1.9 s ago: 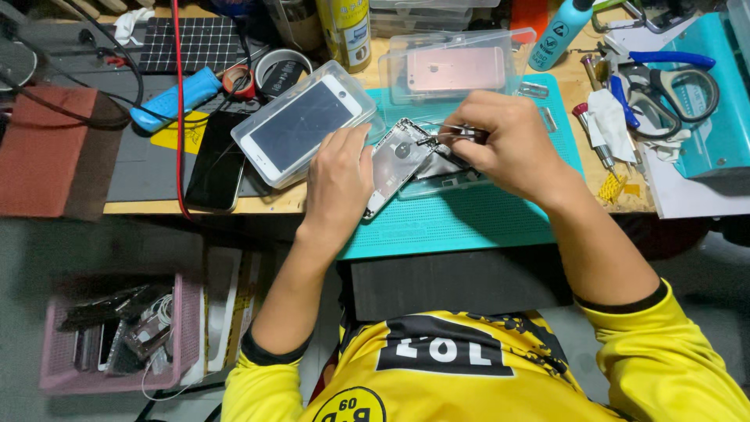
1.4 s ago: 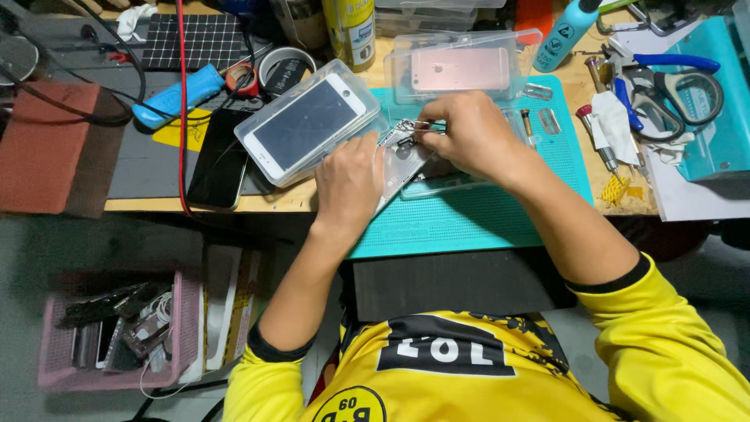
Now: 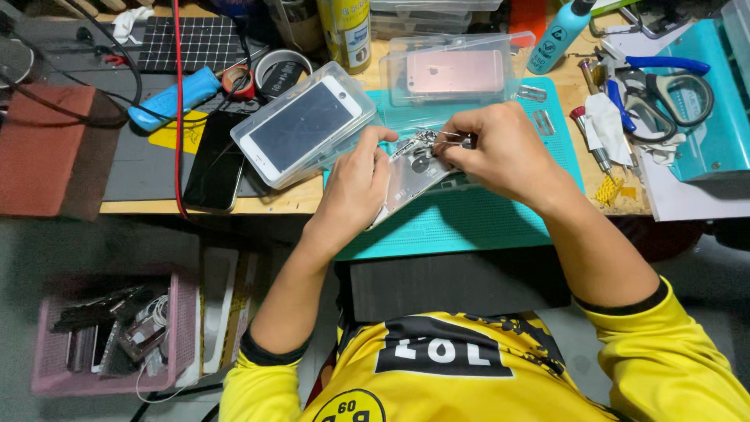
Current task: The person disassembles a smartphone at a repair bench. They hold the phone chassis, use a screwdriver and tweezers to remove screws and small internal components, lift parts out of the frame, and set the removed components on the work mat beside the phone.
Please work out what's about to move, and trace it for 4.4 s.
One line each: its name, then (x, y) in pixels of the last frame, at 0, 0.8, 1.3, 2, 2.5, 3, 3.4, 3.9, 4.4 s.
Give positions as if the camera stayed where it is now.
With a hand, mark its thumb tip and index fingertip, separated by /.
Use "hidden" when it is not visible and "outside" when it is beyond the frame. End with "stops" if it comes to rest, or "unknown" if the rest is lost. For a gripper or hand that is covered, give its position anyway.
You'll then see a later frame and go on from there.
metal tweezers: (454, 138) (454, 145) (453, 143) (451, 145) (449, 147) (447, 150) (442, 150) stops
left hand: (383, 154)/(388, 135) (389, 163)/(395, 144) (388, 161)/(393, 144) (390, 164)/(397, 149) (407, 170)/(399, 156) (403, 167)/(393, 161) stops
right hand: (448, 149)/(441, 143) (447, 155)/(440, 151) (447, 153)/(437, 148) (438, 156)/(436, 148) (441, 157)/(437, 148) (441, 161)/(438, 147) (436, 160)/(433, 145) stops

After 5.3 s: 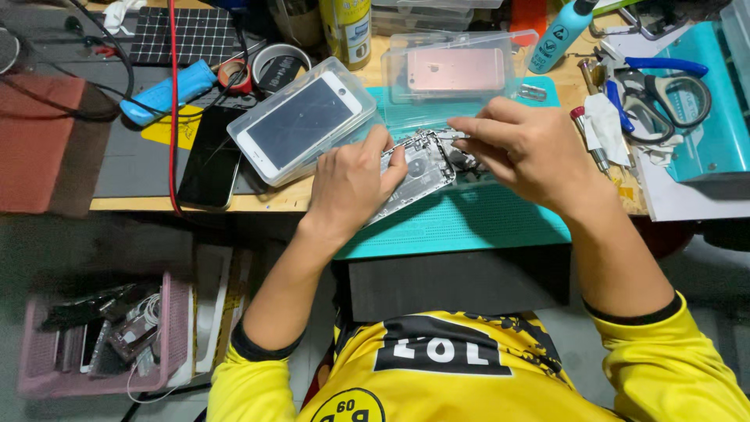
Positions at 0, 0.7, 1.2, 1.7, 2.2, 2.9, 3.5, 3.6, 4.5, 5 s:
silver phone chassis: (405, 176) (427, 181) (426, 180) (428, 180) (422, 187) (422, 188) (420, 193) (420, 193) (425, 135) (428, 139)
metal tweezers: (451, 137) (462, 144) (458, 141) (455, 145) (457, 144) (455, 146) (447, 160) (446, 161) (480, 128) (475, 127)
left hand: (402, 150)/(385, 148) (427, 157)/(408, 155) (426, 154)/(409, 158) (434, 154)/(415, 151) (428, 158)/(406, 158) (429, 159)/(404, 159) (433, 174)/(403, 163) (433, 176)/(404, 165) (424, 90)/(410, 99) (414, 94)/(405, 93)
right hand: (466, 146)/(453, 121) (457, 154)/(454, 134) (455, 150)/(455, 133) (452, 156)/(451, 139) (454, 156)/(442, 141) (453, 158)/(438, 142) (451, 172)/(443, 152) (451, 174)/(443, 152) (449, 134)/(451, 141) (448, 127)/(468, 146)

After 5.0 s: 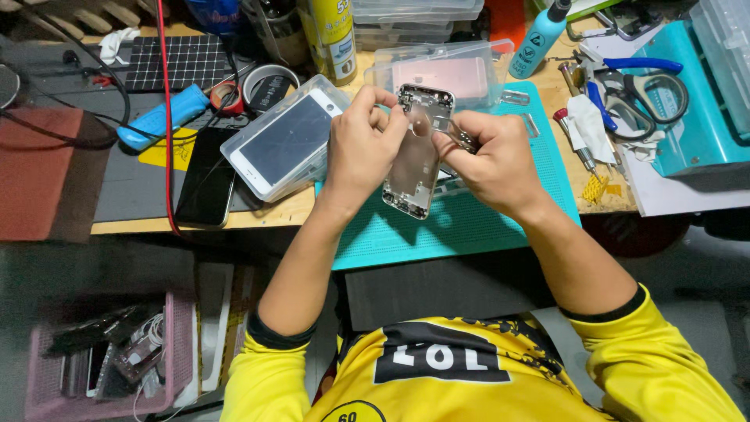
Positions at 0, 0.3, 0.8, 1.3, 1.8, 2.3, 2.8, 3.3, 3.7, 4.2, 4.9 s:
silver phone chassis: (417, 150) (418, 156) (436, 148) (436, 159) (428, 160) (419, 162) (425, 158) (420, 159) (423, 158) (430, 127) (405, 121)
metal tweezers: (462, 137) (462, 138) (483, 123) (481, 135) (472, 141) (463, 143) (471, 136) (468, 141) (471, 135) (507, 95) (524, 131)
left hand: (402, 108)/(393, 108) (397, 119)/(389, 116) (398, 120)/(406, 121) (407, 121)/(405, 117) (397, 119)/(393, 116) (392, 122)/(386, 112) (392, 120)/(388, 108) (387, 120)/(383, 113) (376, 120)/(391, 108) (409, 143)/(402, 107) (384, 128)/(392, 103)
right hand: (436, 138)/(457, 156) (436, 136)/(452, 151) (456, 120)/(469, 143) (453, 132)/(471, 152) (448, 137)/(463, 149) (440, 140)/(451, 152) (446, 134)/(456, 147) (442, 137)/(447, 145) (447, 132)/(458, 148) (475, 99)/(475, 109) (518, 146)/(531, 135)

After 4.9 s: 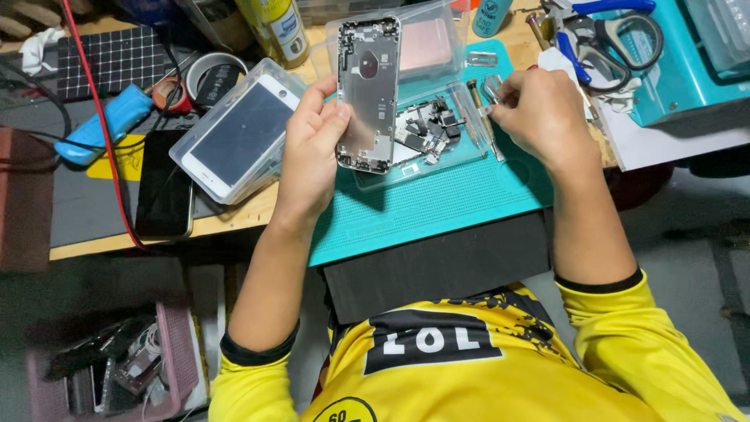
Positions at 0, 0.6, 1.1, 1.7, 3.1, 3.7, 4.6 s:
silver phone chassis: (367, 96) (346, 101) (325, 119) (336, 136) (370, 128) (363, 132) (370, 136)
metal tweezers: (492, 94) (490, 133) (490, 133) (490, 133) hidden hidden hidden
bronze precision screwdriver: (484, 117) (487, 107) (482, 50) (402, 113) (432, 106) (434, 135) (433, 141)
left hand: (345, 107)/(351, 78) (322, 111)/(328, 84) (302, 124)/(306, 98) (310, 136)/(307, 103) (378, 151)/(370, 144) (373, 156)/(364, 149) (378, 161)/(368, 154)
right hand: (492, 109)/(504, 96) (474, 93)/(494, 81) (500, 7)/(499, 16) (407, 101)/(409, 87) (450, 91)/(463, 73) (416, 148)/(408, 131) (418, 154)/(408, 141)

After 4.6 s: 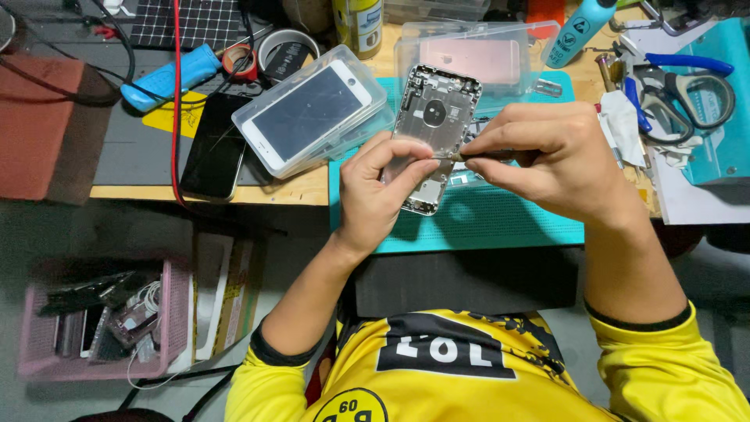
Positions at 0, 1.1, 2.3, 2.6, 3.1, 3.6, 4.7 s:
silver phone chassis: (431, 138) (430, 151) (433, 154) (435, 155) (438, 153) (440, 151) (444, 131)
bronze precision screwdriver: (495, 155) (494, 103) (496, 111) (497, 115) (492, 109) (504, 104) (503, 90)
left hand: (433, 165)/(426, 156) (425, 159)/(395, 98) (430, 163)/(402, 103) (438, 162)/(423, 131) (443, 158)/(430, 130) (444, 154)/(432, 129) (448, 136)/(439, 109)
right hand: (477, 165)/(470, 151) (482, 108)/(483, 90) (474, 116)/(478, 97) (465, 115)/(477, 94) (470, 117)/(491, 93) (468, 100)/(491, 83) (471, 92)/(502, 77)

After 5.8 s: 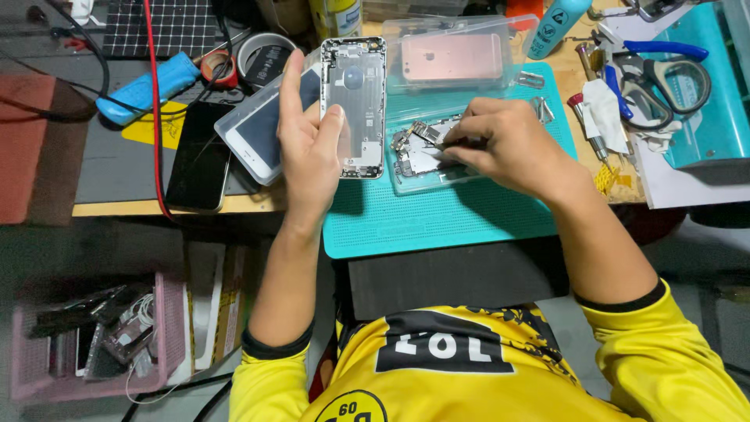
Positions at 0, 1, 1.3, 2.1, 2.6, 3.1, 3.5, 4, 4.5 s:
silver phone chassis: (353, 108) (396, 137) (399, 139) (400, 141) stops
bronze precision screwdriver: (466, 143) (480, 136) (476, 141) (476, 146) stops
left hand: (336, 109)/(306, 54) (417, 160)/(411, 137) (420, 158)/(412, 143) (413, 154)/(406, 144) (414, 157)/(407, 146) stops
right hand: (448, 155)/(447, 138) (459, 145)/(463, 127) (458, 152)/(460, 133) (455, 155)/(457, 137) (456, 157)/(457, 139) (454, 158)/(453, 140) stops

